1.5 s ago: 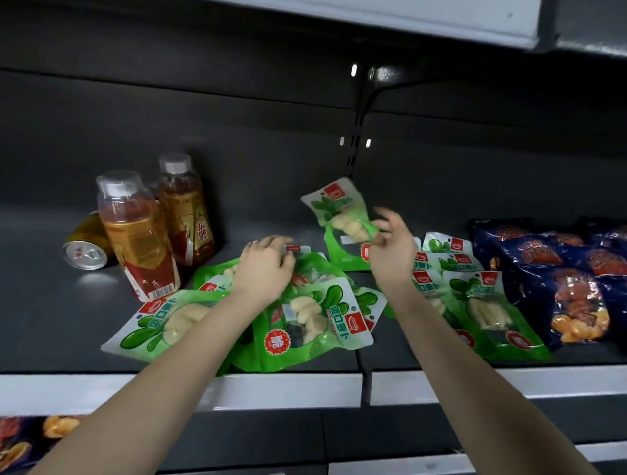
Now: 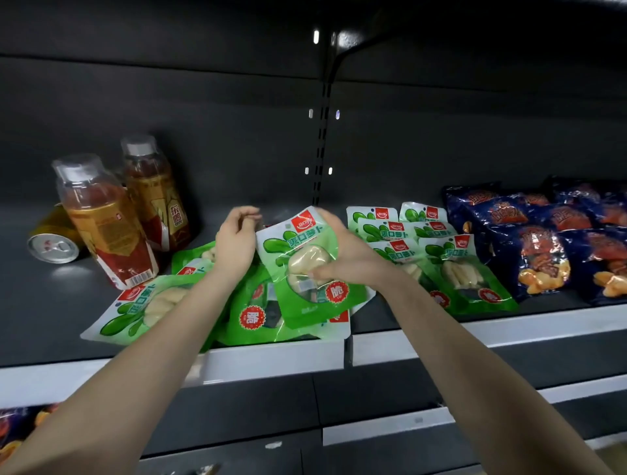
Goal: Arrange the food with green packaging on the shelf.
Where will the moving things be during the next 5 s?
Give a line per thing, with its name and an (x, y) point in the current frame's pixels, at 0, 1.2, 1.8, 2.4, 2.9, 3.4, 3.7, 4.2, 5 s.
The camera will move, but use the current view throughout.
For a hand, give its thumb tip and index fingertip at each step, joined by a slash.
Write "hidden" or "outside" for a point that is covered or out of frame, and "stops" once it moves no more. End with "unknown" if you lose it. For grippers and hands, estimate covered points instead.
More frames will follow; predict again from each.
green pickled radish pouch: (310, 266) (249, 232) (365, 227) (349, 232) (312, 240) (319, 243) (318, 242) (313, 219) (313, 219)
green pickled radish pouch: (274, 313) (274, 313) (274, 313) (274, 313) (274, 313) (274, 313) (274, 313) (274, 313) (162, 285)
left hand: (248, 219)/(260, 213) (225, 232)/(220, 190) (312, 230)/(306, 196) (293, 254)/(285, 264) (287, 253)/(286, 239) (286, 250)/(286, 238) (287, 249)/(287, 239) (249, 200)/(268, 193) (189, 261)/(191, 248)
right hand: (314, 276)/(313, 207) (268, 240)/(281, 215) (377, 231)/(379, 212) (371, 234)/(362, 214) (310, 248)/(309, 212) (293, 253)/(291, 229) (294, 253)/(295, 228) (286, 217)/(278, 204) (224, 244)/(205, 234)

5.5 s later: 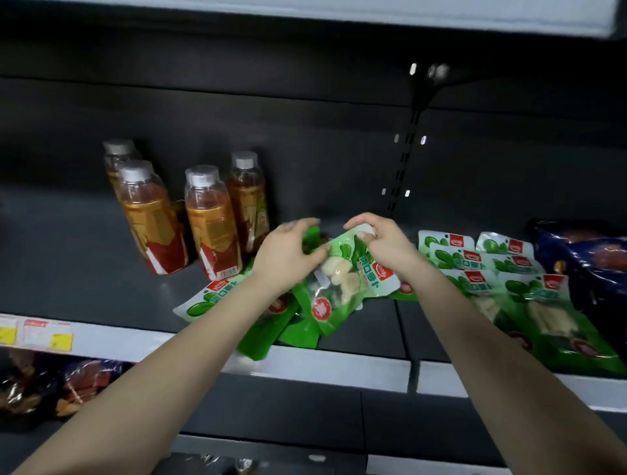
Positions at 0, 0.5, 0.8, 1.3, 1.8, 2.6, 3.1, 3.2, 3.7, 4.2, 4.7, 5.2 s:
green pickled radish pouch: (340, 279) (400, 278) (394, 283) (389, 276) (390, 275) (394, 255) stops
green pickled radish pouch: (356, 286) (356, 286) (356, 286) (356, 286) (356, 286) (369, 250) (399, 300) (399, 303) (399, 308) (404, 311) stops
green pickled radish pouch: (299, 251) (299, 251) (299, 251) (299, 251) (299, 251) (299, 251) (299, 251) (299, 251) (299, 251) (295, 258) (288, 259) (284, 259)
left hand: (327, 243)/(317, 217) (383, 265)/(380, 260) (363, 266)/(377, 247) (343, 232)/(348, 205) (330, 255)/(326, 240) (339, 220)/(338, 204) (384, 271)/(372, 266) (380, 275)/(367, 272) (362, 257)/(366, 243) (327, 268)/(327, 252) (320, 268)/(326, 253) (330, 268)/(328, 250)
right hand: (363, 231)/(344, 228) (388, 269)/(398, 237) (372, 293)/(382, 264) (371, 283)/(375, 255) (366, 281)/(367, 256) (399, 219)/(381, 219) (421, 235)/(407, 235) (414, 246)/(400, 243) (377, 288)/(385, 264) (345, 284)/(348, 258) (326, 270)/(339, 247) (339, 267)/(331, 239)

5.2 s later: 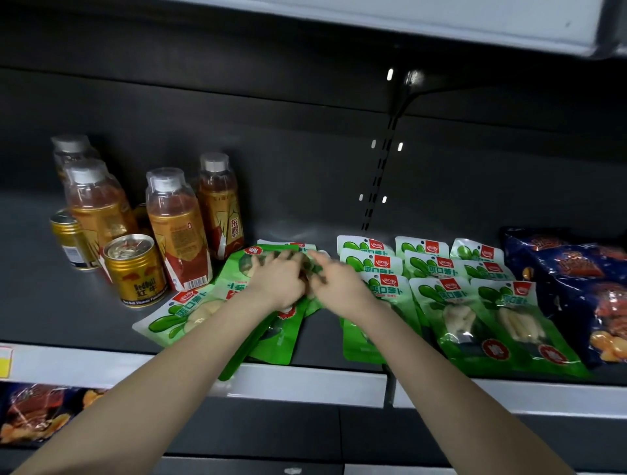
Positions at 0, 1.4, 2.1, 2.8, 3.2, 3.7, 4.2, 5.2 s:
green pickled radish pouch: (313, 279) (329, 267) (325, 271) (330, 253) (333, 242) (370, 238) (369, 239) (310, 269)
green pickled radish pouch: (257, 269) (260, 270) hidden hidden hidden (257, 267) (271, 261) (266, 246)
left hand: (306, 277)/(304, 258) (330, 265)/(323, 263) (301, 241)/(312, 248) (314, 255)/(326, 243) (303, 239)/(314, 231) (327, 279)/(313, 260) (312, 260)/(295, 248) (268, 252)/(286, 232)
right hand: (315, 276)/(308, 246) (342, 295)/(347, 260) (335, 264)/(358, 240) (352, 250)/(357, 227) (342, 249)/(354, 237) (375, 245)/(393, 228) (374, 245)/(392, 228) (291, 290)/(287, 264)

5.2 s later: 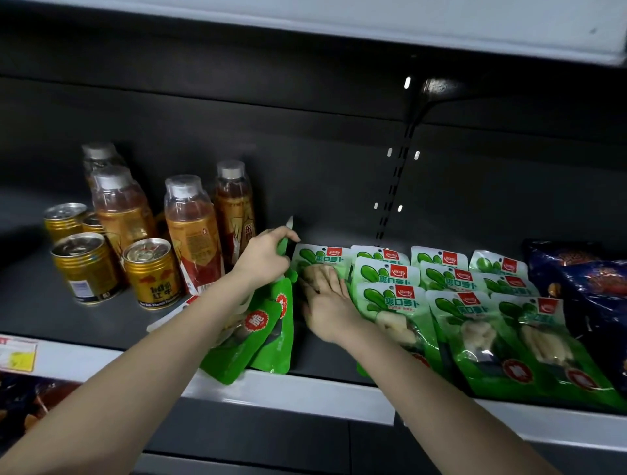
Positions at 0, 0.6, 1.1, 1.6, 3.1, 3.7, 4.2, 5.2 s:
green pickled radish pouch: (279, 253) (271, 249) (279, 263) (279, 269) (290, 270) (284, 272) (319, 255) (312, 258)
green pickled radish pouch: (225, 331) (225, 331) (225, 331) (225, 331) (225, 336) (221, 339) (270, 316) (315, 314)
green pickled radish pouch: (276, 335) (276, 335) (276, 335) (276, 335) (325, 326) (324, 340) (339, 338) (361, 346)
left hand: (281, 258)/(299, 239) (268, 256)/(292, 232) (286, 255)/(296, 246) (273, 244)/(272, 235) (264, 286)/(261, 264) (254, 329)/(235, 300) (307, 321)/(289, 290) (320, 329)/(315, 288)
right hand: (302, 298)/(299, 271) (290, 270)/(299, 249) (277, 292)/(288, 254) (263, 282)/(279, 253) (296, 271)/(305, 242) (261, 306)/(257, 280) (297, 277)/(294, 261) (316, 273)/(328, 230)

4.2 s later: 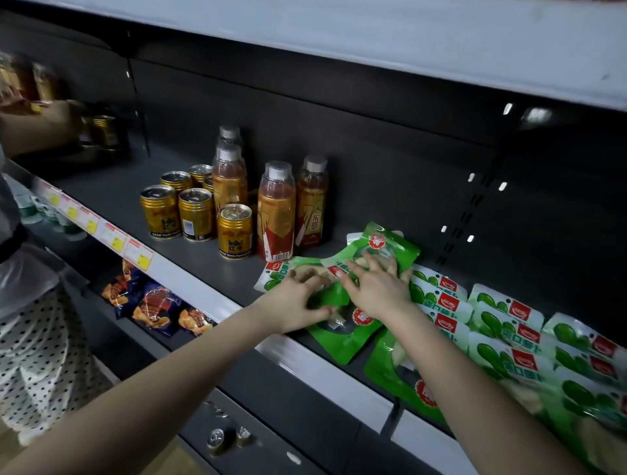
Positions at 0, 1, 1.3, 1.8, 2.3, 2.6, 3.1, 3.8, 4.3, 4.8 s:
green pickled radish pouch: (370, 260) (364, 260) (364, 254) (355, 252) (354, 248) (394, 229) (557, 307) (555, 342) (541, 328) (417, 324)
green pickled radish pouch: (304, 291) (342, 304) (346, 303) (342, 301) (341, 298) (368, 287) (515, 364) (512, 392) stops
green pickled radish pouch: (345, 323) (363, 342) hidden hidden hidden hidden hidden hidden hidden hidden
left hand: (335, 309)/(331, 279) (344, 321)/(354, 285) (354, 326)/(365, 281) (326, 318)/(360, 297) (304, 285)/(346, 258) (339, 267)/(369, 247) (453, 319)/(525, 314) (526, 325)/(522, 288) (499, 319)/(520, 285) (436, 269)/(423, 207)
right hand: (340, 270)/(346, 257) (361, 274)/(387, 239) (365, 274)/(378, 249) (358, 270)/(367, 246) (369, 267)/(371, 254) (410, 258)/(408, 246) (574, 345)/(578, 330) (598, 386)/(589, 362) (565, 359)/(562, 334) (414, 292)/(418, 289)

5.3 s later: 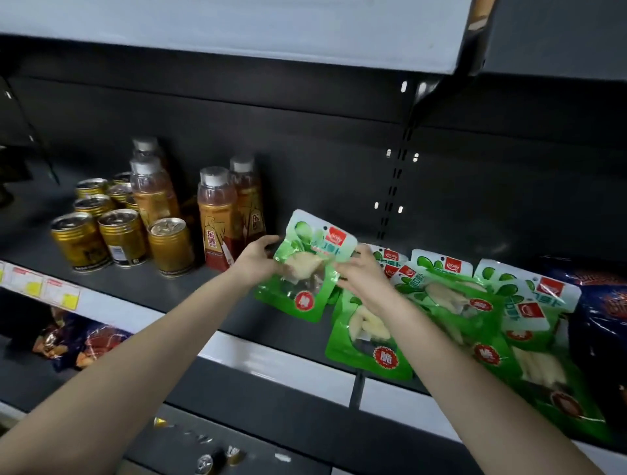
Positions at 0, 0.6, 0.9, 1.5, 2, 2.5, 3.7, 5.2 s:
green pickled radish pouch: (307, 266) (304, 299) (313, 289) (310, 282) (307, 285) (306, 284) (306, 291) (305, 290)
left hand: (290, 277)/(280, 244) (294, 297)/(291, 259) (292, 291)/(297, 263) (293, 281)/(297, 255) (292, 269)/(300, 261) (287, 262)/(297, 260) (282, 268)/(290, 258) (441, 319)/(466, 298)
right hand: (332, 265)/(338, 246) (309, 310)/(293, 273) (314, 305)/(297, 270) (315, 299)/(295, 264) (290, 293)/(298, 264) (284, 287)/(296, 259) (285, 293)/(293, 258) (484, 331)/(482, 300)

